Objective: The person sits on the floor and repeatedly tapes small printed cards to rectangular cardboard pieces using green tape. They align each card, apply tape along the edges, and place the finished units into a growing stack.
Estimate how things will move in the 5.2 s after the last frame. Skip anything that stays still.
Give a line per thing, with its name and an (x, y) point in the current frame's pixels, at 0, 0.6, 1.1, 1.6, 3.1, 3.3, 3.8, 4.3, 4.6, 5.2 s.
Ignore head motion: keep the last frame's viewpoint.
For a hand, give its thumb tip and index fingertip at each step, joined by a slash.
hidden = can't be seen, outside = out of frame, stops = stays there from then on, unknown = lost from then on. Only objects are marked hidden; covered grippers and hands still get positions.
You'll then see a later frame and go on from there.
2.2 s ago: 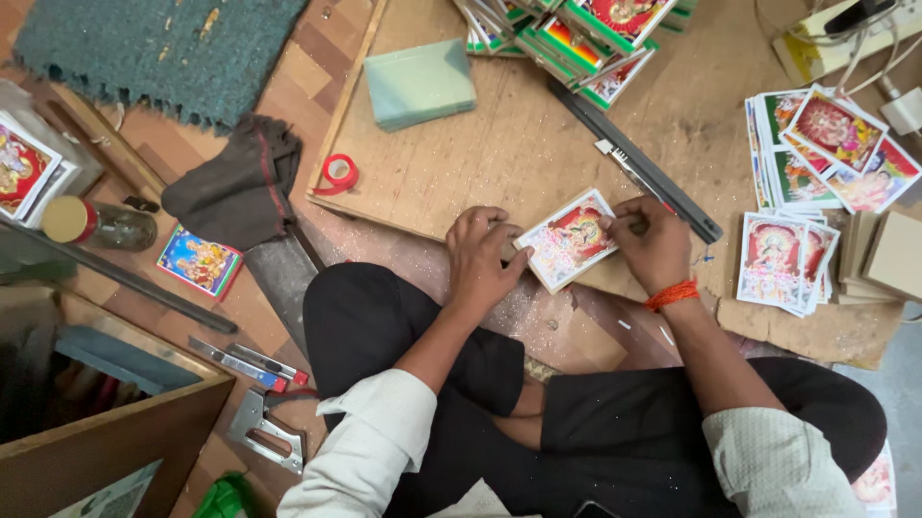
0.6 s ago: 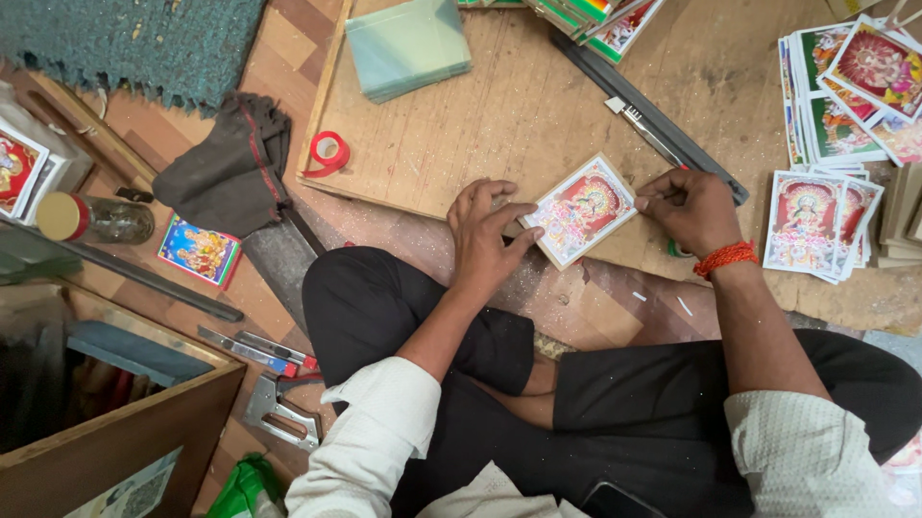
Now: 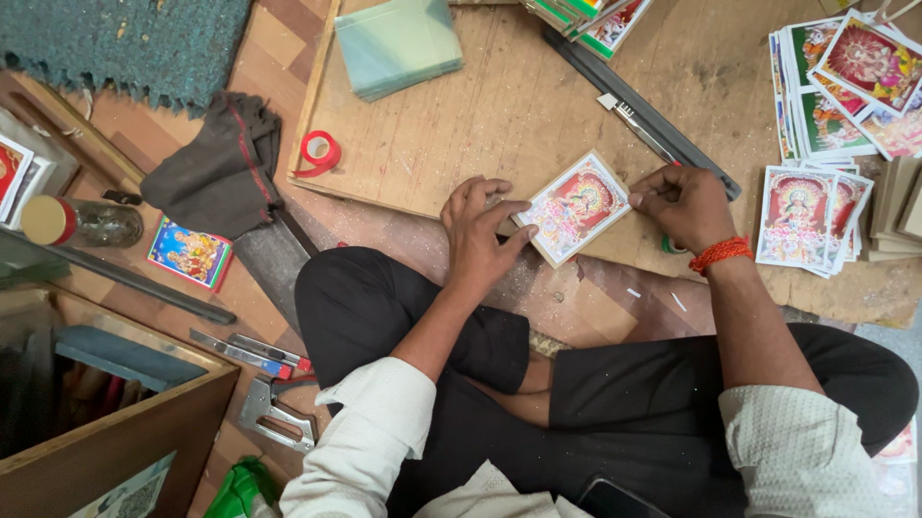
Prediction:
green tape roll: (673, 245) (671, 237) (578, 272) (577, 281) (583, 292) (582, 291) (583, 294) (578, 288) (574, 286) (572, 282)
left hand: (532, 233)/(526, 210) (496, 215)/(490, 198) (569, 297)/(562, 276) (554, 280)/(556, 279) (518, 218)/(510, 217) (518, 218)/(509, 215) (549, 242)/(511, 177) (473, 184)/(473, 153) (481, 167)/(471, 153) (518, 272)/(535, 254)
right hand: (635, 200)/(638, 194) (671, 238)/(679, 220) (585, 280)/(595, 262) (581, 282)/(591, 270) (574, 296)/(566, 274) (573, 295)/(564, 274) (575, 295)/(564, 272) (573, 290)/(564, 264) (568, 288)/(559, 261) (571, 277)/(575, 218)

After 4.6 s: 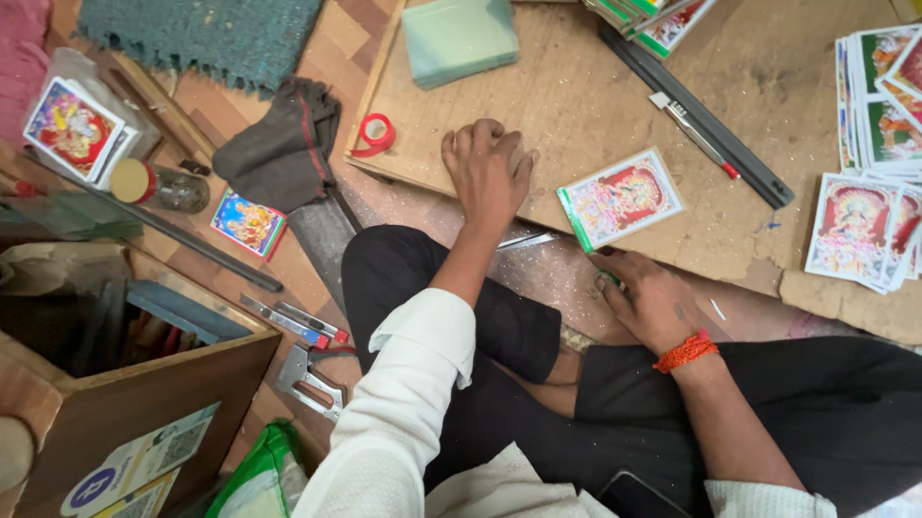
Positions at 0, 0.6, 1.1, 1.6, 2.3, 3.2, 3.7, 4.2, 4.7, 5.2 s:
green tape roll: (608, 282) (607, 277) (613, 269) (647, 264) (612, 273) (614, 252) (616, 283) stops
left hand: (524, 158)/(516, 144) (552, 264)/(571, 247) (553, 267)/(569, 254) (559, 209)/(557, 213) (561, 168)/(562, 163) (589, 257)/(591, 249) (558, 205)/(555, 200) (559, 204)/(554, 200) (559, 207)/(557, 169) (581, 222)/(560, 159)
right hand: (601, 283)/(595, 257) (605, 273)/(615, 215) (617, 269)/(612, 223) (656, 255)/(663, 227) (617, 271)/(609, 260) (614, 263)/(620, 241) (611, 290)/(606, 264) stops

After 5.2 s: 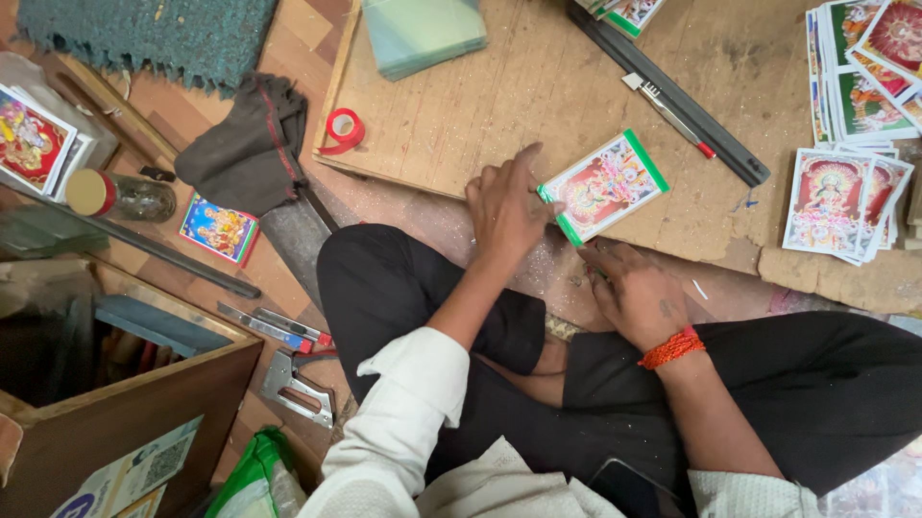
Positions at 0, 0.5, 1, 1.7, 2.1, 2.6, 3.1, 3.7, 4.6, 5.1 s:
red deity card on cardboard backing: (604, 187) (603, 185) (603, 185) (603, 185) (602, 185) (604, 183) (603, 185) (603, 203) outside outside
green tape roll: (598, 273) (598, 273) (593, 265) (596, 260) (607, 254) (685, 221) stops
left hand: (561, 210)/(537, 146) (516, 166)/(517, 139) (520, 146)/(522, 140) (549, 252)/(562, 241) (537, 240)/(545, 228) (571, 236)/(565, 181) (570, 243)/(562, 177) (548, 193)/(549, 163) (537, 173)/(532, 151) (525, 175)/(522, 156)
right hand: (594, 280)/(583, 252) (594, 277)/(580, 247) (588, 275)/(583, 241) (604, 256)/(600, 213) (619, 248)/(610, 216) (692, 211)/(695, 183) (592, 254)/(609, 179) (650, 193)/(656, 171) outside outside

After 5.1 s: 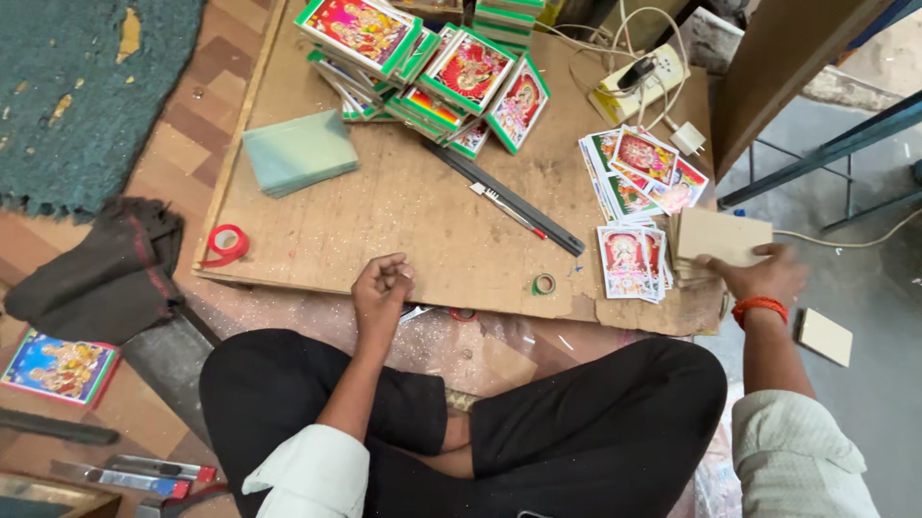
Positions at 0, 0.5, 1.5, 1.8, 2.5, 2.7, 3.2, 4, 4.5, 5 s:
plain rectangular cardboard piece: (725, 239) (507, 238) (459, 263) (437, 289) (467, 246) (462, 261) stops
red and white printed deity card: (625, 262) (625, 262) (616, 185) (474, 254) (462, 268) stops
left hand: (410, 265)/(405, 249) (413, 272)/(410, 254) (432, 278)/(419, 256) (423, 271)/(411, 248) (439, 278)/(423, 252) (439, 272)/(424, 252) (429, 271)/(417, 251) (429, 274)/(417, 247) (428, 273)/(417, 247) (409, 267)/(401, 247)
right hand: (700, 259)/(763, 252) (556, 229)/(563, 205) (638, 199)/(647, 203) (514, 246)/(527, 230) (522, 255)/(514, 237) (509, 260)/(515, 244) (513, 257)/(517, 250) (513, 258)/(518, 251) (511, 259)/(516, 253) (552, 285)/(558, 274)

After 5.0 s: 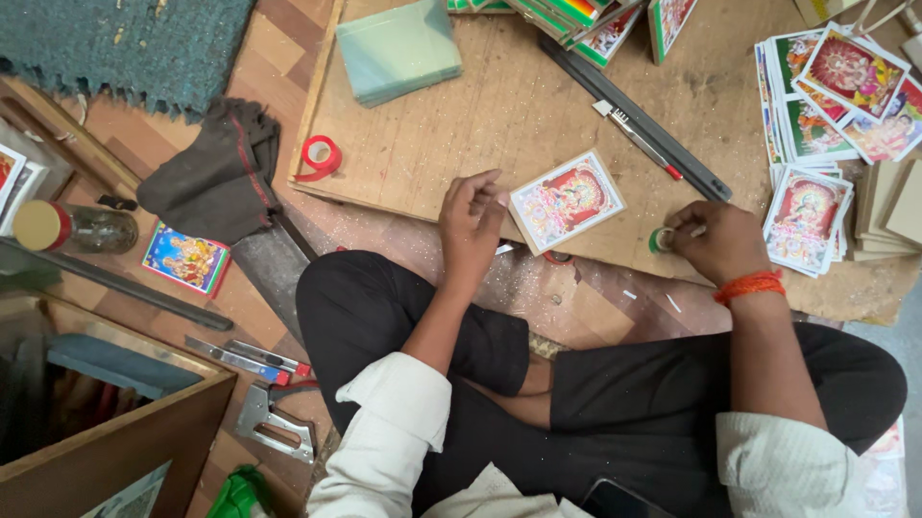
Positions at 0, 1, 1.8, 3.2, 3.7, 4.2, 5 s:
green tape roll: (661, 240) (563, 268) (557, 278) (562, 279) (561, 280) (564, 273) (619, 217)
left hand: (502, 200)/(496, 177) (543, 265)/(545, 261) (509, 200)/(504, 196) (467, 177)/(456, 150) (476, 190)/(475, 185) (516, 265)/(525, 254) (503, 265)/(508, 252)
right hand: (665, 238)/(675, 225) (568, 272)/(580, 262) (548, 284)/(546, 266) (551, 279)/(555, 247) (554, 278)/(568, 226) (559, 272)/(564, 230) (618, 216)/(615, 201)

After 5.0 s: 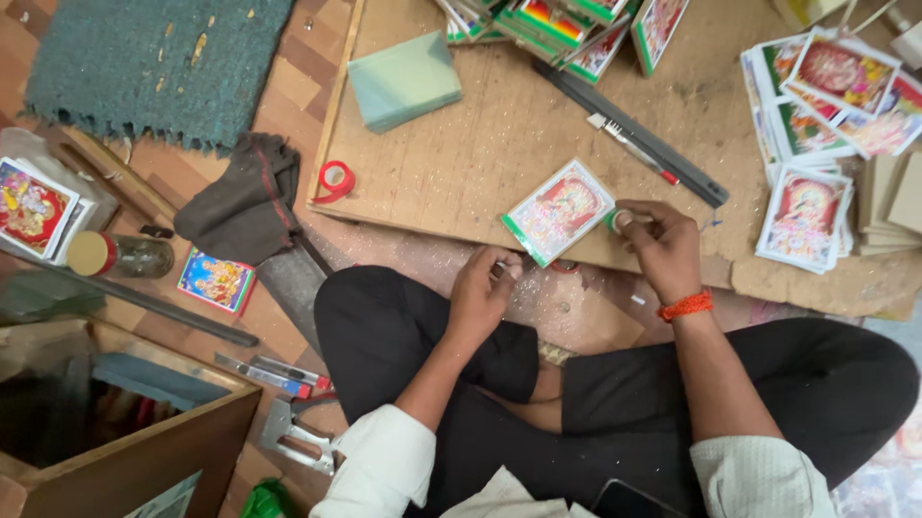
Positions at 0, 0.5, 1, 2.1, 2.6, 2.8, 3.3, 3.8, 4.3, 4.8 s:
green tape roll: (619, 222) (622, 257) (585, 272) (607, 283) (598, 288) (596, 289) (595, 291) (583, 289) (584, 287) (584, 281)
plain rectangular cardboard piece: (559, 213) (580, 208) stops
red and white printed deity card: (559, 213) (580, 208) stops
left hand: (511, 274)/(516, 262) (502, 196)/(501, 188) (509, 202)/(506, 201) (524, 239)/(520, 241) (528, 236)/(521, 237) (528, 236)/(520, 237) (527, 237)/(520, 237) (566, 254)/(519, 198) (526, 215)/(522, 205) (475, 200)/(476, 192)
right hand: (622, 223)/(618, 209) (629, 262)/(615, 248) (594, 272)/(583, 265) (601, 288)/(601, 279) (601, 294)/(587, 277) (601, 296)/(585, 274) (598, 294)/(583, 274) (583, 295)/(564, 267) (582, 293)/(564, 267) (577, 288)/(574, 261)

